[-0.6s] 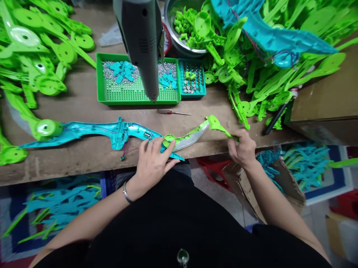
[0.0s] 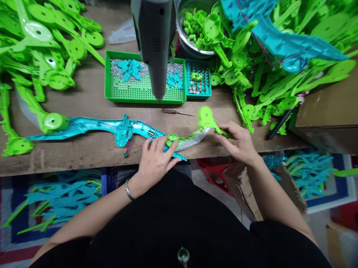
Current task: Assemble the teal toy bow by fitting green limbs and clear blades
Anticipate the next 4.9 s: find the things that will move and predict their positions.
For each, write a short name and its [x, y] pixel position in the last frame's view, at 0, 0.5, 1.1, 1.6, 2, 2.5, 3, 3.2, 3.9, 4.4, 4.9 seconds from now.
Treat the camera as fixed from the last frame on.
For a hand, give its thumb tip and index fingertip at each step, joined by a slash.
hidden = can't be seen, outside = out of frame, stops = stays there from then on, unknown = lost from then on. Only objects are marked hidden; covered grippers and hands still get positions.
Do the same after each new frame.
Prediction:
green limb cover with round end: [214, 125] [176, 123] [172, 124] [177, 119] [191, 119] [209, 118] [207, 129] [205, 132] [189, 153] [197, 136] [196, 133]
left hand: [178, 157]/[176, 141] [179, 157]/[176, 141] [178, 157]/[178, 141] [178, 157]/[178, 140] [177, 157]/[177, 141] [176, 157]/[177, 141] [175, 159]/[175, 142] [175, 159]/[175, 143] [179, 163]/[181, 149] [184, 152]/[185, 137] [184, 149]/[184, 132]
right hand: [216, 136]/[213, 130] [183, 135]/[180, 135] [183, 136]/[181, 137] [184, 132]/[181, 127] [201, 127]/[197, 123] [216, 127]/[212, 122] [217, 129]/[210, 128] [216, 130]/[208, 129] [200, 149]/[195, 148] [215, 120]/[217, 121] [211, 118]/[213, 118]

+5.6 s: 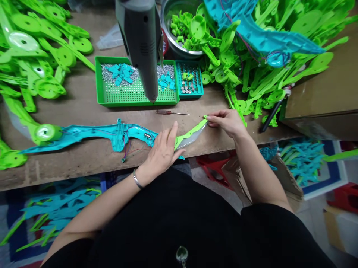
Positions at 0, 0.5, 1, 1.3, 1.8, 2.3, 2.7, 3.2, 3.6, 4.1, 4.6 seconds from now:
teal toy bow body: [119, 134] [117, 135] [117, 134] [117, 134] [116, 134] [117, 134] [117, 134] [116, 135] [109, 133] [104, 134] [117, 135]
left hand: [185, 149]/[178, 122] [182, 148]/[182, 133] [182, 148]/[179, 127] [180, 147]/[178, 134] [180, 148]/[179, 135] [181, 147]/[178, 131] [181, 146]/[178, 129] [175, 139]/[176, 125] [170, 147]/[171, 141] [170, 147]/[170, 141] [165, 144]/[170, 140]
right hand: [204, 118]/[208, 116] [203, 121]/[207, 116] [202, 122]/[208, 117] [202, 122]/[208, 117] [201, 123]/[209, 118] [192, 127]/[195, 127] [185, 132]/[190, 131] [178, 136]/[184, 133] [177, 139]/[183, 133] [167, 149]/[170, 141] [166, 155]/[169, 141]

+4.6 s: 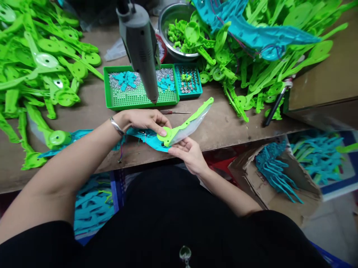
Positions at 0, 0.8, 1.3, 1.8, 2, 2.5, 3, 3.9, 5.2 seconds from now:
teal toy bow body: [124, 134] [120, 130] [121, 129] [120, 130] [121, 131] [111, 135] [119, 138] stops
green limb cover with round end: [186, 124] [187, 115] [188, 113] [188, 113] [189, 119] [189, 131] [181, 134] [186, 130] [188, 129]
green limb with clear blade: [189, 130] [189, 120] [189, 118] [189, 119] [190, 125] [188, 137] [183, 139] [188, 133] [190, 133]
small red-handled screwdriver: [174, 112] [174, 112] [174, 112] [174, 112] [174, 112] [174, 112] [168, 113] [153, 153] [161, 147]
left hand: [167, 140]/[173, 137] [166, 122]/[165, 128] [166, 120]/[164, 128] [164, 120]/[163, 130] [167, 127]/[167, 134] [172, 141]/[173, 137] [159, 129]/[161, 114] [148, 156]/[151, 153] [160, 152]/[159, 151]
right hand: [168, 149]/[171, 137] [191, 142]/[189, 137] [184, 144]/[187, 138] [179, 144]/[181, 141] [180, 144]/[182, 141] [191, 135]/[189, 135] [177, 112]/[174, 113] [162, 136]/[159, 134] [160, 137]/[164, 139]

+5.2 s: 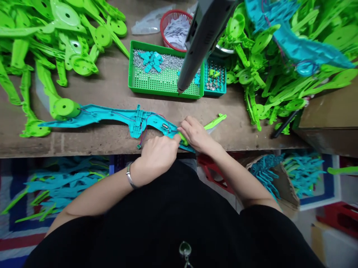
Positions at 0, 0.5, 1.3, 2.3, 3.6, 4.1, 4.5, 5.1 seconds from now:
green limb cover with round end: [207, 127] [207, 127] [206, 124] [202, 125] [203, 110] stops
green limb with clear blade: [209, 131] [211, 130] [208, 128] [212, 123] [194, 136] [209, 128] [200, 132] [197, 138]
small red-handled screwdriver: [178, 139] [173, 136] [176, 131] [174, 131] [178, 125] [214, 139] [226, 111] [225, 119]
left hand: [176, 144]/[173, 143] [173, 141]/[168, 146] [174, 140]/[171, 135] [170, 141]/[178, 135] [171, 130]/[172, 129] [200, 148]/[205, 144] [184, 147]/[185, 127] [177, 142]/[181, 129]
right hand: [178, 129]/[179, 132] [182, 138]/[187, 132] [182, 131]/[176, 126] [190, 140]/[177, 127] [199, 140]/[195, 125] [211, 139]/[195, 136] [218, 113]/[216, 111] [216, 122]/[214, 121]

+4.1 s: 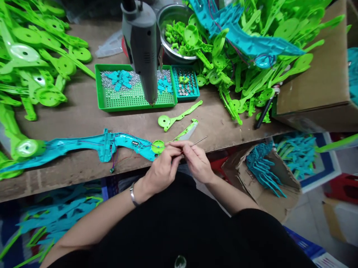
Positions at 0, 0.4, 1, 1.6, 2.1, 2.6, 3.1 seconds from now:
green limb with clear blade: [182, 136] [179, 139] [178, 145] [173, 151] [171, 151] stops
small red-handled screwdriver: [187, 146] [202, 113] [203, 121] [166, 138] [163, 138] stops
left hand: [179, 157]/[182, 152] [167, 157]/[163, 138] [159, 153]/[160, 140] [160, 148]/[161, 145] [159, 149]/[159, 143] [162, 162]/[163, 150] [162, 161]/[163, 150]
right hand: [184, 147]/[171, 146] [195, 117]/[194, 115] [196, 125]/[194, 124] [168, 144]/[165, 146] [169, 145]/[168, 148] stops

